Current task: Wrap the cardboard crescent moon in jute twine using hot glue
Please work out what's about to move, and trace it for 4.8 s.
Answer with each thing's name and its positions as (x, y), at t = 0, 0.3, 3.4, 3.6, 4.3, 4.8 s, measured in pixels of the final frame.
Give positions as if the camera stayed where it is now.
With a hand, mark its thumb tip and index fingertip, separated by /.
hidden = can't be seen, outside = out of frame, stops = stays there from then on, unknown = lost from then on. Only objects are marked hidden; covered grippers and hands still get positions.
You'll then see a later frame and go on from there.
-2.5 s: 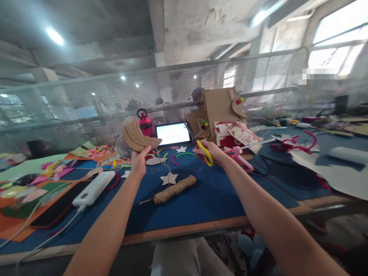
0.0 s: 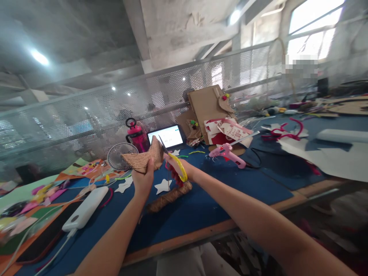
twine-wrapped cardboard crescent moon: (145, 159) (145, 160) (161, 177) stops
red and yellow handled scissors: (173, 163) hidden hidden (185, 151) (179, 154) (176, 157)
left hand: (152, 159)/(151, 160) (152, 159)/(151, 161) (186, 174)/(188, 171) (187, 173)/(187, 173) (183, 173)/(185, 176) (181, 176)/(185, 181)

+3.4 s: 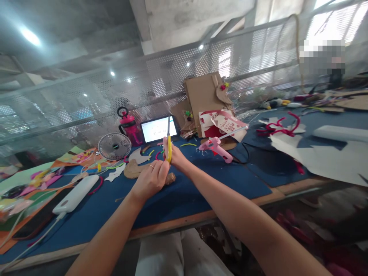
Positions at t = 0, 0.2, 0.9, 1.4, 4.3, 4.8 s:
red and yellow handled scissors: hidden (168, 144) (162, 147) (159, 150) hidden hidden
left hand: (167, 168)/(169, 165) (167, 167)/(168, 166) (162, 167)/(164, 170) (160, 169)/(164, 174) (158, 166)/(157, 173) (141, 161)/(144, 161)

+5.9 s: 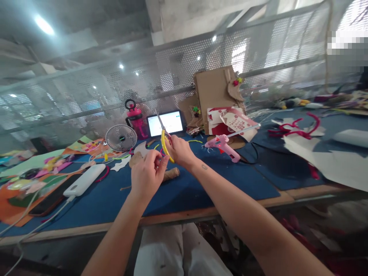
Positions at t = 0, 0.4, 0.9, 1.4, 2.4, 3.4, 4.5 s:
red and yellow handled scissors: (164, 140) (162, 142) (160, 142) (173, 138) (173, 142) stops
left hand: (166, 156)/(161, 160) (162, 158)/(164, 164) (158, 157)/(160, 163) (187, 216)/(193, 223) (161, 163)/(159, 159) (172, 155)/(164, 156) (162, 151)/(158, 159)
right hand: (163, 140)/(168, 145) (161, 143)/(166, 146) (159, 142)/(164, 148) (166, 136)/(167, 141) (170, 132)/(168, 142) stops

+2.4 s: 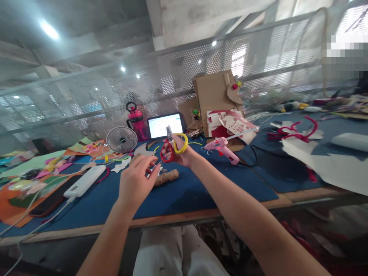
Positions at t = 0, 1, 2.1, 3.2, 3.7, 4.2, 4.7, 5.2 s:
left hand: (161, 165)/(159, 161) (172, 157)/(165, 157) (162, 153)/(158, 161) (160, 152)/(160, 152) (163, 157)/(159, 153) unknown
right hand: (171, 134)/(168, 144) (171, 135)/(169, 141) (169, 134)/(164, 141) (174, 134)/(175, 139) (175, 134)/(168, 139) (171, 138)/(166, 140) (168, 135)/(171, 143) (169, 135)/(169, 142)

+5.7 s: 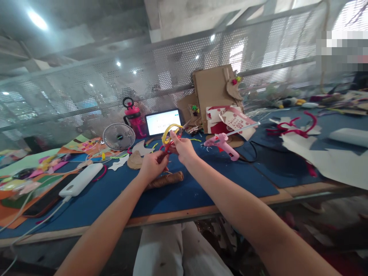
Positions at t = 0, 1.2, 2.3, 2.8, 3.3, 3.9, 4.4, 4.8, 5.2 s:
red and yellow handled scissors: (173, 138) (172, 139) (168, 137) (169, 130) (164, 132) (159, 134) stops
left hand: (170, 157)/(169, 158) (170, 157)/(168, 159) (163, 153)/(163, 153) (188, 205)/(193, 204) (232, 246)/(224, 256) (154, 143)/(155, 144) (144, 139)/(145, 140) (153, 146)/(150, 148) (152, 147)/(150, 151)
right hand: (168, 130)/(169, 138) (168, 130)/(169, 138) (167, 130)/(171, 137) (165, 137)/(172, 134) (162, 141)/(167, 130) (159, 145)/(163, 130) (158, 144)/(164, 129) (159, 145)/(165, 137) (159, 146)/(165, 138)

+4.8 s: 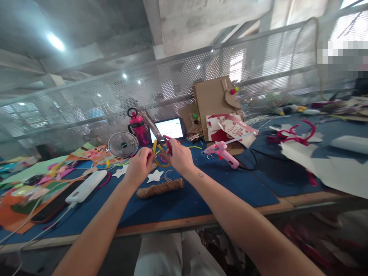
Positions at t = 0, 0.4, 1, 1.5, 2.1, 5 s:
red and yellow handled scissors: (159, 144) (159, 144) (158, 146) (158, 148) (161, 153) (171, 146)
left hand: (154, 154)/(152, 156) (154, 155)/(152, 159) (156, 157)/(153, 153) (147, 151)/(148, 150) (149, 149)/(151, 149) unknown
right hand: (160, 153)/(166, 145) (160, 154)/(166, 146) (160, 155)/(166, 148) (157, 158)/(162, 146) (158, 157)/(155, 158) (176, 150)/(156, 148)

